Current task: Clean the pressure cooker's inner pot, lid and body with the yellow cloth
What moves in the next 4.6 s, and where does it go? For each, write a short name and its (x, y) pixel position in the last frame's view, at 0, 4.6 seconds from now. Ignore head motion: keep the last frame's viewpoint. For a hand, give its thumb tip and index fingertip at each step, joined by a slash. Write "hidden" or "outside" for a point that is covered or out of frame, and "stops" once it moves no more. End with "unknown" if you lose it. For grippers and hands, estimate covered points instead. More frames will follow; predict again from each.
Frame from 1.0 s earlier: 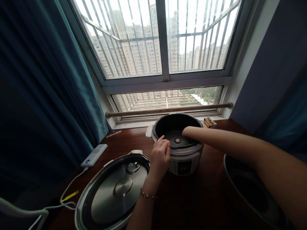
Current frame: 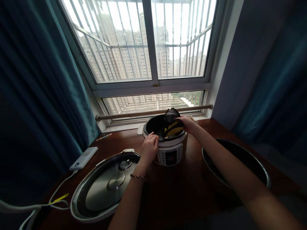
yellow cloth with dark backing: (173, 124) (164, 131)
left hand: (158, 138)/(161, 138) (165, 133)/(165, 132)
right hand: (174, 119)/(173, 119) (177, 131)/(177, 138)

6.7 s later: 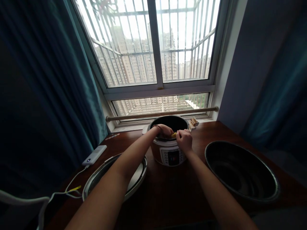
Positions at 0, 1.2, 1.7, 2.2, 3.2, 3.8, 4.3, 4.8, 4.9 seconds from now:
yellow cloth with dark backing: (173, 135) hidden hidden hidden (183, 151) (196, 180) (178, 196) (181, 195) (181, 194)
left hand: (174, 135)/(174, 134) (167, 142)/(169, 138) (165, 145)/(166, 139) (163, 144)/(166, 139) (164, 144)/(167, 141) (166, 149)/(167, 144) (168, 196)/(166, 187) (164, 194)/(160, 183) (163, 196)/(160, 188)

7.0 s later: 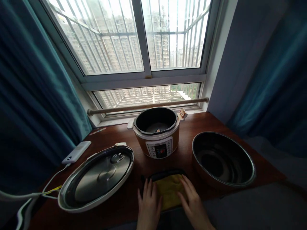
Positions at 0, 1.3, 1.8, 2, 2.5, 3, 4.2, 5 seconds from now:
pressure cooker inner pot: (222, 162) (223, 161) (230, 152) (214, 115) (156, 97) (157, 107) (157, 114) (158, 118)
left hand: (159, 193)/(159, 181) (198, 150)/(194, 155) (196, 134)/(192, 142) (173, 96)/(168, 104) (124, 85)/(123, 87) (128, 98)/(128, 100) (133, 109)/(130, 112) (137, 116)/(132, 120)
right hand: (182, 193)/(180, 179) (253, 156)/(254, 155) (275, 140)/(267, 139) (271, 91)/(257, 98) (182, 82)/(184, 81) (179, 92)/(179, 90) (176, 103)/(178, 102) (175, 111)/(176, 110)

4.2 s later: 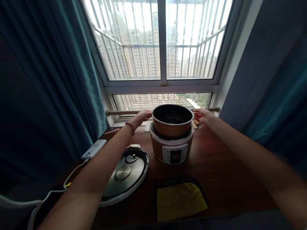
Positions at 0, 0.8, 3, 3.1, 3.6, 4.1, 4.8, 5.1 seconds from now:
left hand: (154, 114)/(151, 116) (156, 121)/(152, 124) (155, 122)/(153, 127) (158, 125)/(156, 128) (176, 205)/(176, 190) (176, 206)/(176, 189) (177, 205)/(176, 190) (169, 201)/(170, 187)
right hand: (193, 112)/(195, 111) (191, 119)/(192, 118) unknown

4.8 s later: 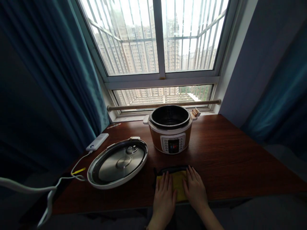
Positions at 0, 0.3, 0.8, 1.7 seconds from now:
left hand: (174, 190)/(173, 177) (166, 187)/(168, 174) (157, 180)/(160, 177) (160, 170)/(163, 168)
right hand: (185, 180)/(187, 169) (188, 177)/(187, 168) (195, 175)/(192, 174) (195, 169)/(193, 168)

